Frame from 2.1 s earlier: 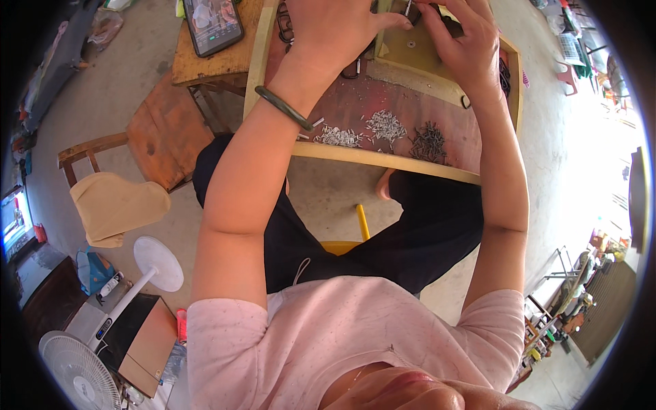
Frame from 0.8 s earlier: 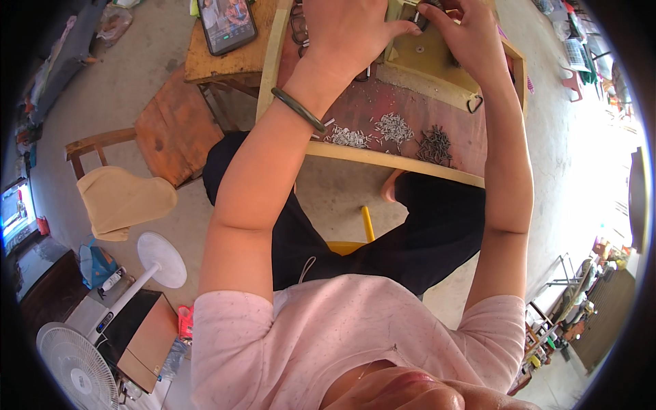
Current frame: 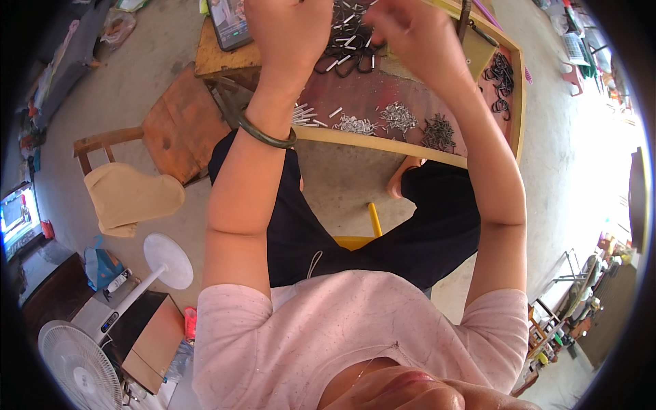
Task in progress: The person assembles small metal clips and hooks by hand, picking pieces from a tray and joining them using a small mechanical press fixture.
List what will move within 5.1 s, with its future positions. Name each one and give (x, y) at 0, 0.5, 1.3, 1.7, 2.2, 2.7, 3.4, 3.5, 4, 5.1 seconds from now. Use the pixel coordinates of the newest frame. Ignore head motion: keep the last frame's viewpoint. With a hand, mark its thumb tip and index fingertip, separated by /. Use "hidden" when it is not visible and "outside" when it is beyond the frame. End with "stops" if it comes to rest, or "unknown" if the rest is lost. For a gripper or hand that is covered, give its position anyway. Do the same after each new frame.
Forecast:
small silver gate tube: hidden hidden (411, 71) (415, 74) (437, 89) (437, 86) (412, 60) (412, 60) (409, 60) (417, 66)
left hand: outside outside (408, 70)/(414, 62) (414, 74)/(415, 67) (433, 89)/(433, 86) (437, 87)/(436, 82) (412, 61)/(414, 58) (411, 61)/(413, 58) (409, 62)/(409, 57) (415, 66)/(413, 62)
right hand: (380, 22)/(377, 17) (346, 108)/(344, 103) (436, 118)/(437, 115) (425, 121)/(429, 119) (452, 80)/(447, 77) (442, 83)/(439, 79) (425, 121)/(427, 117) (424, 119)/(427, 115) (404, 109)/(403, 106) (429, 60)/(419, 60)

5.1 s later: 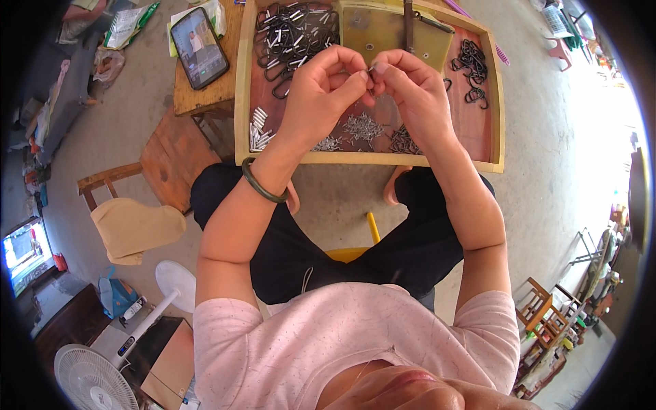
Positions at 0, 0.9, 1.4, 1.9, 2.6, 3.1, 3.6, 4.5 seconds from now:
black carabiner hook: (447, 84) (447, 84) (447, 84) (447, 84) (447, 84) (442, 86) (365, 38) (363, 6)
small silver gate tube: (367, 73) (371, 84) (363, 71) (373, 10) (358, 15) (358, 15) (358, 15) (357, 9)
left hand: (364, 74)/(363, 70) (365, 89)/(364, 83) (355, 78)/(353, 72) (350, 58)/(342, 39) (323, 35)/(317, 26) (382, 60)/(374, 56) (367, 54)/(368, 54) (364, 17)/(341, 19)
right hand: (379, 65)/(370, 67) (378, 81)/(368, 86) (378, 73)/(374, 60) (382, 22)/(375, 19) (419, 37)/(407, 24) (449, 97)/(444, 89) (387, 55)/(373, 29) (373, 26)/outside

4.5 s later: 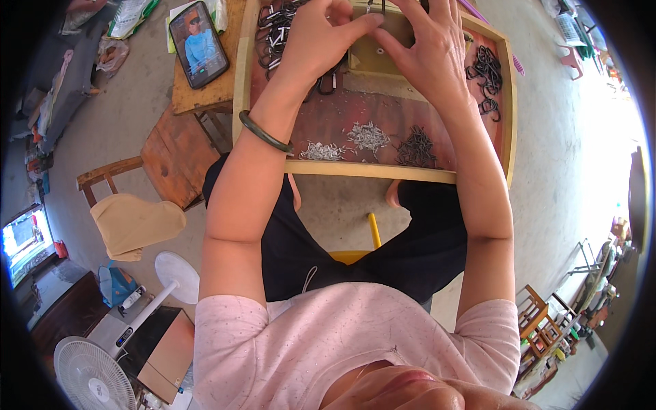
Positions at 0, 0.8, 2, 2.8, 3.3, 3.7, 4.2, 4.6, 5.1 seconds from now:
black carabiner hook: (376, 7) (375, 10) (371, 30) (368, 30) (360, 30) (359, 28) (361, 22) stops
left hand: (375, 18)/(351, 18) (369, 27)/(336, 45) (366, 24)/outside (362, 23)/outside (365, 22)/outside (364, 21)/outside (368, 21)/outside (367, 20)/outside (362, 22)/outside
right hand: (385, 29)/outside (392, 16)/outside (386, 15)/outside (387, 16)/outside (355, 133)/(353, 128) (348, 148)/(349, 142) (342, 150)/(343, 145) (345, 133)/(342, 127) (390, 8)/outside

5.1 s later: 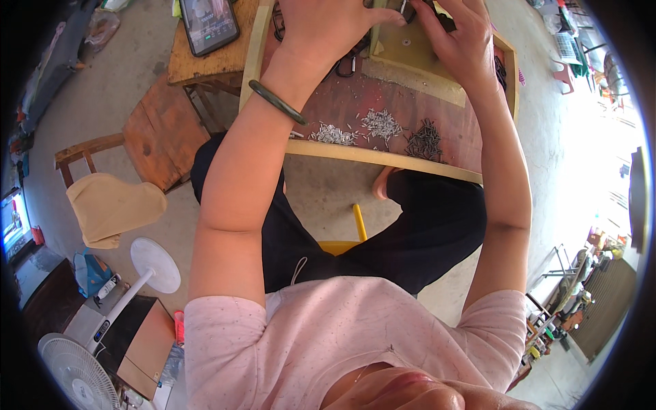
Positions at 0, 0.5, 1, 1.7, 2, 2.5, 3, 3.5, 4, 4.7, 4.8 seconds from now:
small silver gate tube: hidden hidden hidden hidden hidden hidden hidden hidden (394, 88) (403, 63) (404, 66)
left hand: (391, 11)/outside (390, 9)/outside (393, 10)/outside (393, 11)/outside (394, 16)/outside outside outside outside (387, 92)/(383, 85) (402, 70)/(404, 58) (403, 73)/(403, 63)
right hand: (423, 3)/outside (420, 1)/outside (423, 4)/outside outside outside (421, 3)/outside (301, 120)/(302, 113) (303, 112)/(299, 104) (405, 101)/(408, 87) (407, 129)/(408, 122) (411, 124)/(413, 118)

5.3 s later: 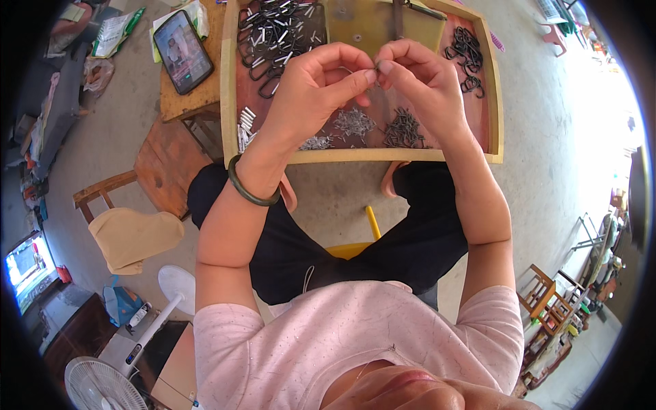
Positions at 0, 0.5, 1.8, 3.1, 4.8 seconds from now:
small silver gate tube: (374, 72) (343, 61) (333, 93) (342, 81) (365, 72)
tiny dark spring: (377, 68) hidden hidden (357, 79) hidden
left hand: (371, 75)/(372, 68) (344, 64)/(344, 62) (342, 96)/(336, 90) (348, 86)/(343, 77) (359, 78)/(357, 71)
right hand: (382, 65)/(375, 61) (367, 95)/(365, 87) (368, 101)/(367, 94) (370, 89)/(366, 75) (375, 71)/(370, 60)

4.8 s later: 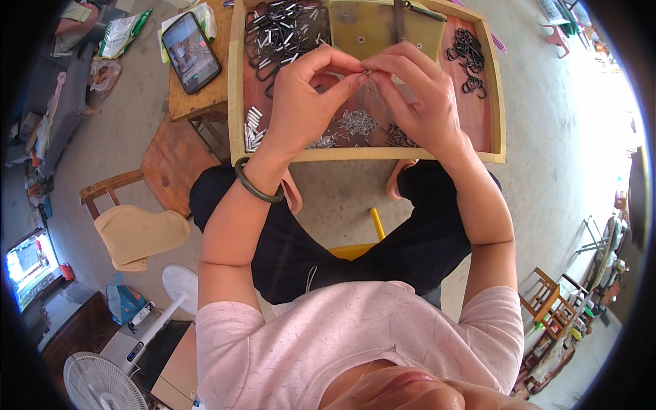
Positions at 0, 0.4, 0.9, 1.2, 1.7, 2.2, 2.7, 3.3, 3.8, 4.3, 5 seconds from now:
black carabiner hook: hidden hidden hidden (461, 73) (456, 81) (415, 66) (361, 10) (351, 9) (351, 10) (350, 13) hidden
small silver gate tube: (366, 73) (352, 12) (345, 7) (342, 9) (342, 9) (342, 9) (343, 8) (344, 8) (344, 10) hidden hidden
left hand: (360, 79)/(358, 72) (324, 35)/(311, 20) (291, 25)/(287, 18) (288, 20)/(288, 17) (333, 25)/(329, 23) (393, 78)/(390, 68) (364, 23)/(361, 18) (350, 8)/(325, 14) (346, 14)/(320, 34) (350, 18)/(320, 34) (348, 18)/outside
right hand: (376, 71)/(370, 60) (368, 4)/(363, 4) (360, 3)/(352, 4) (455, 43)/(452, 42) (462, 84)/(458, 72) (425, 65)/(416, 43) (369, 39)/outside (360, 19)/outside (360, 22)/outside outside (357, 3)/outside

